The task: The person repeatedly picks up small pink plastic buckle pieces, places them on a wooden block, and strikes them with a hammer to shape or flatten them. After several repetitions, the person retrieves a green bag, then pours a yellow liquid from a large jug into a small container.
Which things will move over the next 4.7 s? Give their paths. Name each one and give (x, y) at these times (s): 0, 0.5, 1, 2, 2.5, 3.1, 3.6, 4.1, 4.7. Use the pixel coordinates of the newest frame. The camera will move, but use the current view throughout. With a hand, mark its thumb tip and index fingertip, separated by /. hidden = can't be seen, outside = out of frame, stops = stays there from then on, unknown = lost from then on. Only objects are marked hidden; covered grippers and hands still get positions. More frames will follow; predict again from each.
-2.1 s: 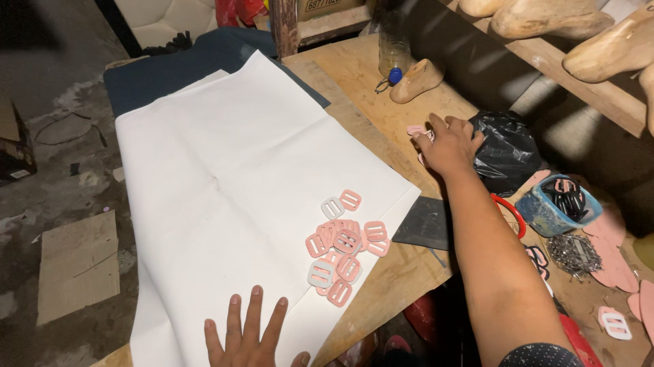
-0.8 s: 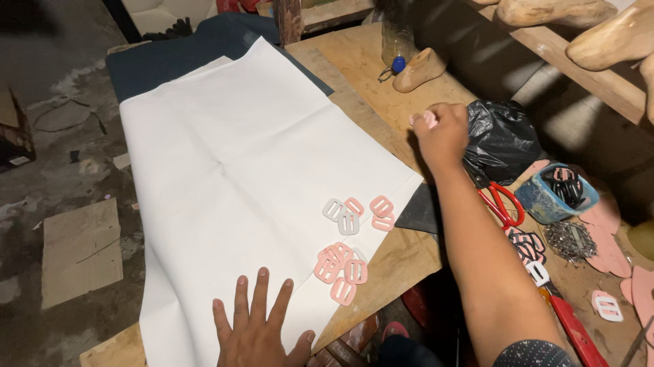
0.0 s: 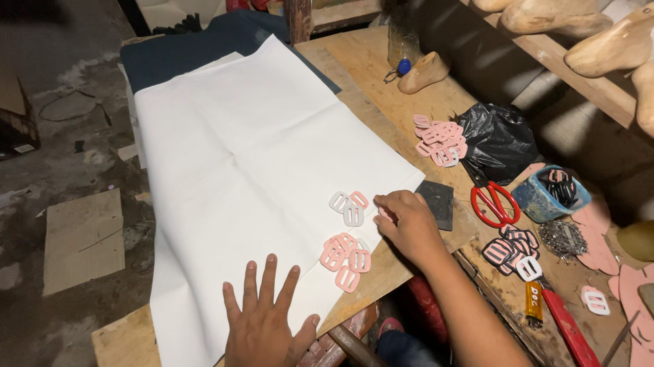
large white sheet: (257, 171) (257, 171) (257, 171) (257, 171) (257, 171) (257, 171) (257, 171) (263, 165) (277, 153)
large plywood board: (386, 265) (386, 265) (386, 265) (386, 265) (386, 265) (386, 265) (386, 265) (386, 265) (406, 239)
narrow wooden plank: hidden hidden hidden hidden hidden hidden outside outside (286, 353)
black rectangular pad: (437, 204) (437, 204) (437, 204) (437, 204) (437, 204) (423, 208) (518, 239) (527, 242) (527, 242)
bunch of white and pink buckles: (356, 208) (343, 208) (454, 143) (449, 166) stops
bunch of pink buckles: (345, 260) (345, 260) (345, 260) (357, 257) (456, 141) (462, 143) stops
left hand: (314, 318)/(295, 260) (313, 317)/(292, 267) (313, 318)/(294, 262) (313, 317)/(292, 267) (314, 315)/(292, 262) (317, 323)/(290, 263) (315, 318)/(291, 262) (262, 325)/(244, 307) (278, 345)/(277, 334)
right hand: (374, 220)/(375, 199) (331, 216)/(340, 193) (435, 144)/(461, 130) (336, 267)/(341, 254) (436, 144)/(453, 137) (417, 208)/(433, 186) (518, 210)/(530, 204) (379, 278)/(372, 296) (342, 253)/(330, 251)

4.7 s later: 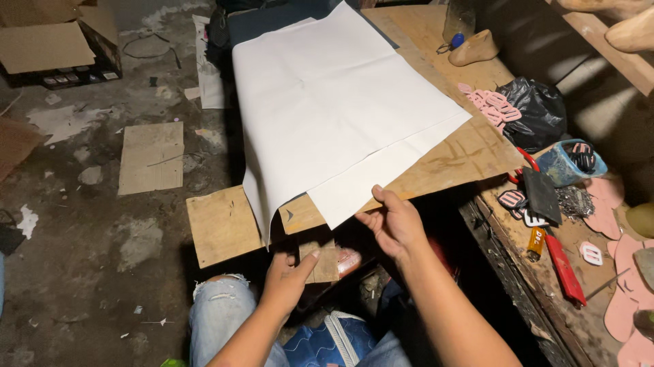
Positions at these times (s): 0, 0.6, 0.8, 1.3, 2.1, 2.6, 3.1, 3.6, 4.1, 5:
large white sheet: (335, 100) (341, 68) (341, 63) (340, 76) (326, 100) (330, 102) (329, 103) (329, 103) (322, 112) (347, 108)
large plywood board: (441, 165) (468, 109) (473, 102) (466, 117) (435, 178) (435, 171) (433, 174) (473, 171) stops
narrow wooden plank: (320, 259) (327, 223) (337, 238) (325, 203) hidden hidden hidden hidden hidden hidden
left hand: (313, 254)/(311, 250) (317, 235)/(325, 245) (329, 252)/(336, 261) (322, 199)/(315, 198) (311, 241)/(309, 231) (305, 235)/(283, 225) (347, 204)/(341, 174) (342, 208)/(341, 182) (345, 211)/(335, 182) (341, 213)/(334, 190)
right hand: (379, 188)/(368, 188) (391, 116)/(381, 116) (392, 106)/(383, 105) (391, 129)/(380, 129) (364, 203)/(353, 200) (373, 200)/(365, 198) (365, 215)/(356, 223) (395, 159)/(417, 141) (415, 129)/(436, 120) (469, 125)/(482, 124)

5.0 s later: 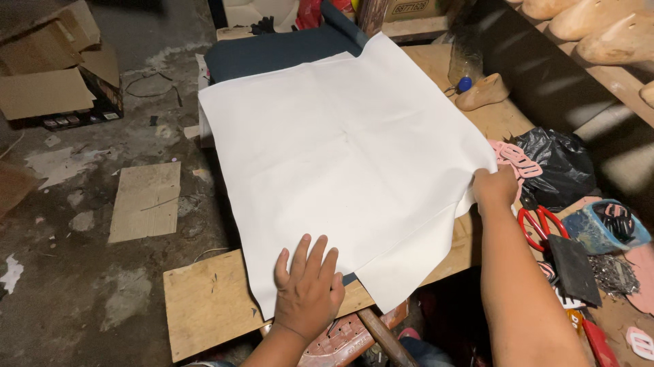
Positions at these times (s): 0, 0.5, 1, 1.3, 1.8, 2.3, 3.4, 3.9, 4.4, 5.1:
large white sheet: (345, 158) (350, 156) (351, 156) (349, 157) (367, 156) (366, 174) (369, 171) (359, 157) stops
left hand: (339, 277)/(332, 250) (333, 267)/(330, 255) (357, 268)/(352, 261) (359, 283)/(354, 263) (341, 266)/(348, 240) (291, 194)/(266, 177) (304, 166)/(284, 139) (319, 183)/(300, 154) (301, 186)/(289, 163) (318, 206)/(296, 170)
right hand: (480, 168)/(495, 167) (423, 235)/(471, 213) (407, 246)/(414, 234) (454, 202)/(445, 205) (488, 207)/(505, 199) (471, 209)/(505, 204) (500, 169)/(514, 165) (415, 209)/(429, 186) (369, 237)/(384, 209) (424, 249)/(431, 231)

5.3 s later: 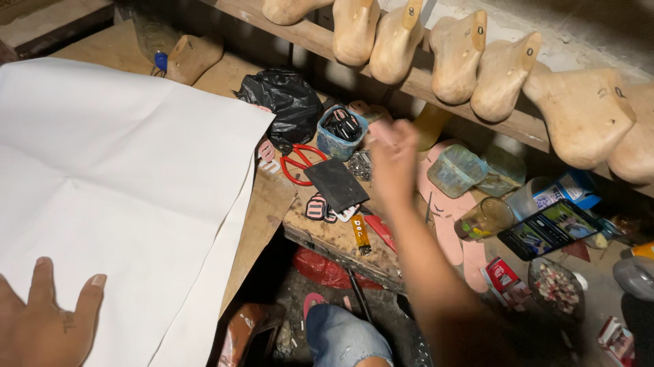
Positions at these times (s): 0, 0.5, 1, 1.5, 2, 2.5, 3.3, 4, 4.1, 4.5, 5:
bottle of yellow liquid: (431, 124) (429, 130) (415, 133) (437, 192) (417, 141) (403, 130) (410, 126) stops
stained translucent plastic lid: (503, 171) (503, 171) (503, 171) (503, 171) (503, 171) (503, 171) (490, 149) (479, 172) (479, 171) (477, 148) (477, 171)
left hand: (98, 284)/(32, 268) (101, 278)/(29, 257) (102, 274)/(41, 258) (96, 281)/(43, 271) (93, 286)/(45, 272) (90, 288)/(40, 275) (91, 286)/(39, 274) (89, 291)/(40, 276) (87, 294)/(38, 278) (92, 290)/(42, 279) (92, 292)/(47, 276)
right hand: (367, 139)/(390, 128) (432, 84)/(451, 87) (399, 140)/(417, 118) (431, 190)/(464, 156) (401, 142)/(432, 112) (390, 83)/(408, 77) (464, 163)/(478, 158) (480, 172)/(484, 168) (478, 169)/(478, 162) (489, 163)/(484, 153) (482, 171)/(485, 158)

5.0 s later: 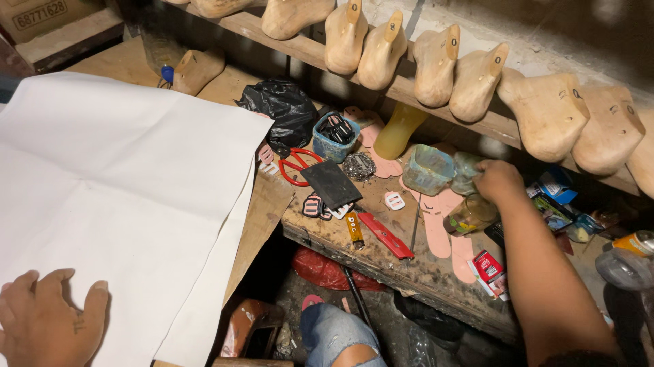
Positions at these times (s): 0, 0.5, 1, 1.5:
small square glue container: (429, 169) (324, 193) outside outside
left hand: (100, 292)/(57, 276) (133, 322)/(104, 300) (160, 354)/(115, 332) (186, 315)/(105, 275)
right hand: (471, 173)/(473, 160) (355, 200)/(351, 187) (191, 314)/(164, 283) (227, 342)/(207, 305)

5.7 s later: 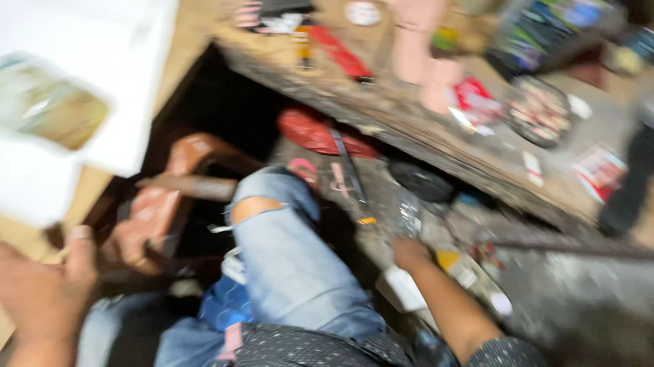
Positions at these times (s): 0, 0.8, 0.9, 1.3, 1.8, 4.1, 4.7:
right hand: (390, 247)/(386, 232) (346, 161)/(353, 135) (314, 139)/(318, 105) (64, 195)/(21, 146) (103, 170)/(71, 122) outside (129, 294)/(46, 75)

